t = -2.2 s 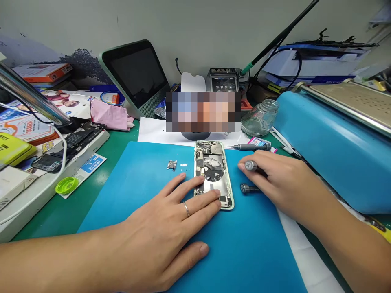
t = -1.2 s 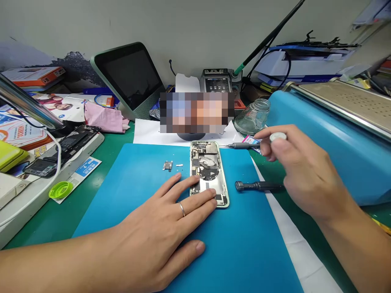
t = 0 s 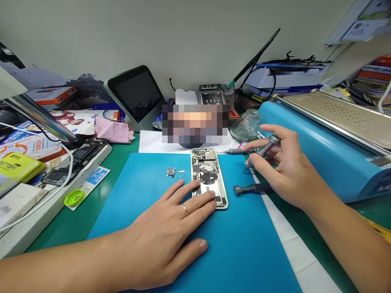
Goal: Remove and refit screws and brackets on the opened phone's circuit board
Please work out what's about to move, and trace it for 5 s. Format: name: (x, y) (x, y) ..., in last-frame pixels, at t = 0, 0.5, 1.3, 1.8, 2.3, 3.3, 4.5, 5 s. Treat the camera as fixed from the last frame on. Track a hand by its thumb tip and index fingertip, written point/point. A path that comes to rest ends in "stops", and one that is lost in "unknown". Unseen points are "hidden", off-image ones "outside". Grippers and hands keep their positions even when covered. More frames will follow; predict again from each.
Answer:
silver precision screwdriver: (261, 153) (261, 155) (260, 154) (260, 155) (260, 155) (249, 158) (259, 159) (259, 158)
left hand: (205, 247)/(223, 205) (205, 245)/(223, 205) (207, 245)/(221, 205) (208, 247)/(221, 207) (205, 245)/(222, 205) (191, 197)/(198, 194) (212, 186)/(212, 181) (213, 183)/(216, 178)
right hand: (250, 154)/(256, 127) (251, 154)/(253, 134) (249, 153)/(253, 135) (248, 154)/(252, 135) (247, 155)/(252, 135) (235, 161)/(244, 138) (247, 162)/(267, 137) (249, 158)/(269, 136)

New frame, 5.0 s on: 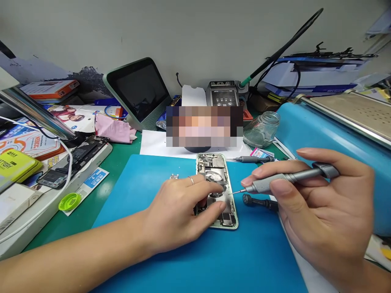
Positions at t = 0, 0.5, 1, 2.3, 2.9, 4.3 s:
silver precision screwdriver: (285, 180) (279, 183) (277, 183) (275, 183) (274, 181) (270, 182)
left hand: (221, 199)/(224, 193) (223, 200)/(229, 197) (224, 199)/(226, 201) (219, 197)/(224, 201) (218, 198)/(224, 200) (223, 200)/(228, 200)
right hand: (270, 177)/(305, 153) (261, 183)/(290, 157) (260, 182)/(288, 159) (261, 181)/(288, 159) (257, 181)/(285, 158) (256, 180)/(282, 157)

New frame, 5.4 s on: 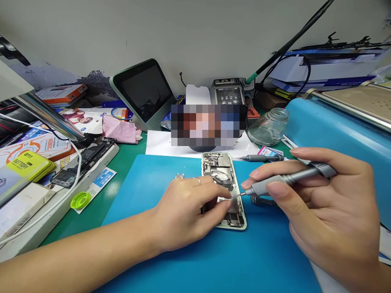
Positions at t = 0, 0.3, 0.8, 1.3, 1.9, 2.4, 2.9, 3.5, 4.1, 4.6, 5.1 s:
silver precision screwdriver: (284, 180) (286, 180) (285, 181) (285, 180) (284, 181) (283, 181) (285, 178) (296, 171) (295, 175) (294, 178) (287, 182)
left hand: (226, 200)/(231, 201) (227, 200)/(230, 201) (226, 199)/(231, 202) (226, 199)/(231, 201) (225, 199)/(233, 202) (226, 199)/(234, 201) (222, 197)/(228, 206) (235, 222)/(236, 213) (239, 227)/(238, 219) (236, 223)/(237, 220) (237, 221)/(234, 221)
right hand: (266, 178)/(298, 154) (267, 179)/(301, 153) (264, 180)/(296, 156) (262, 177)/(297, 155) (261, 179)/(290, 156) (260, 178)/(291, 154) (263, 178)/(294, 147) (272, 172)/(310, 126) (274, 177)/(308, 133) (272, 177)/(299, 138) (268, 182)/(285, 146)

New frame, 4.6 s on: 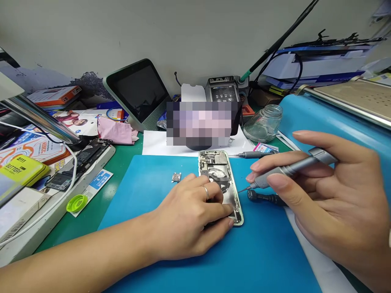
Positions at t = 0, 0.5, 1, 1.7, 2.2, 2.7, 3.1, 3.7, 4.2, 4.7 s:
silver precision screwdriver: (286, 172) (279, 175) (266, 186) (267, 185) (267, 187) (266, 187) (266, 188) (267, 191) stops
left hand: (233, 219)/(234, 216) (233, 217)/(232, 217) (234, 218)/(232, 218) (227, 219)/(236, 220) (228, 222)/(234, 226) (223, 220)/(235, 226) (215, 229)/(239, 228) stops
right hand: (265, 172)/(289, 132) (262, 177)/(276, 141) (249, 190)/(251, 158) (253, 188)/(256, 155) (251, 192)/(254, 159) (251, 193)/(253, 160) (252, 192)/(254, 158) (250, 195)/(248, 161) (251, 196)/(247, 161) (248, 196)/(243, 162)

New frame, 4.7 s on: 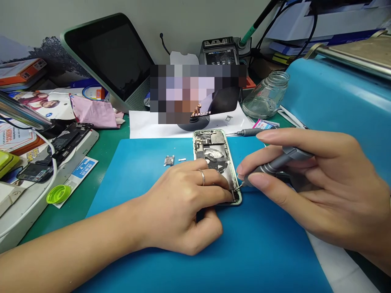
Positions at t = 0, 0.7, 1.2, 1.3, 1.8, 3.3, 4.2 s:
silver precision screwdriver: (272, 167) (270, 174) (267, 177) (267, 176) (266, 174) (265, 171) (267, 170)
left hand: (211, 207)/(240, 207) (210, 206)/(238, 209) (211, 205)/(238, 209) (211, 205)/(238, 208) (211, 207)/(237, 205) (209, 204)/(219, 210) (216, 226)/(230, 193)
right hand: (250, 175)/(249, 133) (260, 182)/(247, 141) (253, 187)/(249, 141) (254, 186)/(254, 134) (257, 183)/(254, 133) (256, 180)/(255, 125) (255, 179)/(252, 126)

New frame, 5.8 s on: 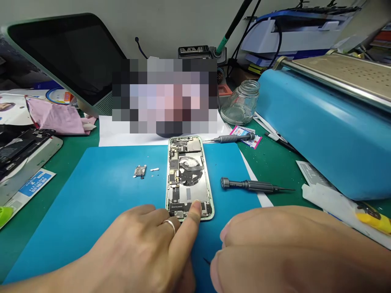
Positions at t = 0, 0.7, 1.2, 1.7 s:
silver precision screwdriver: hidden hidden (261, 129) (249, 133)
left hand: (174, 239)/(200, 209) (174, 235)/(201, 221) (188, 232)/(201, 207) (193, 226)/(187, 238)

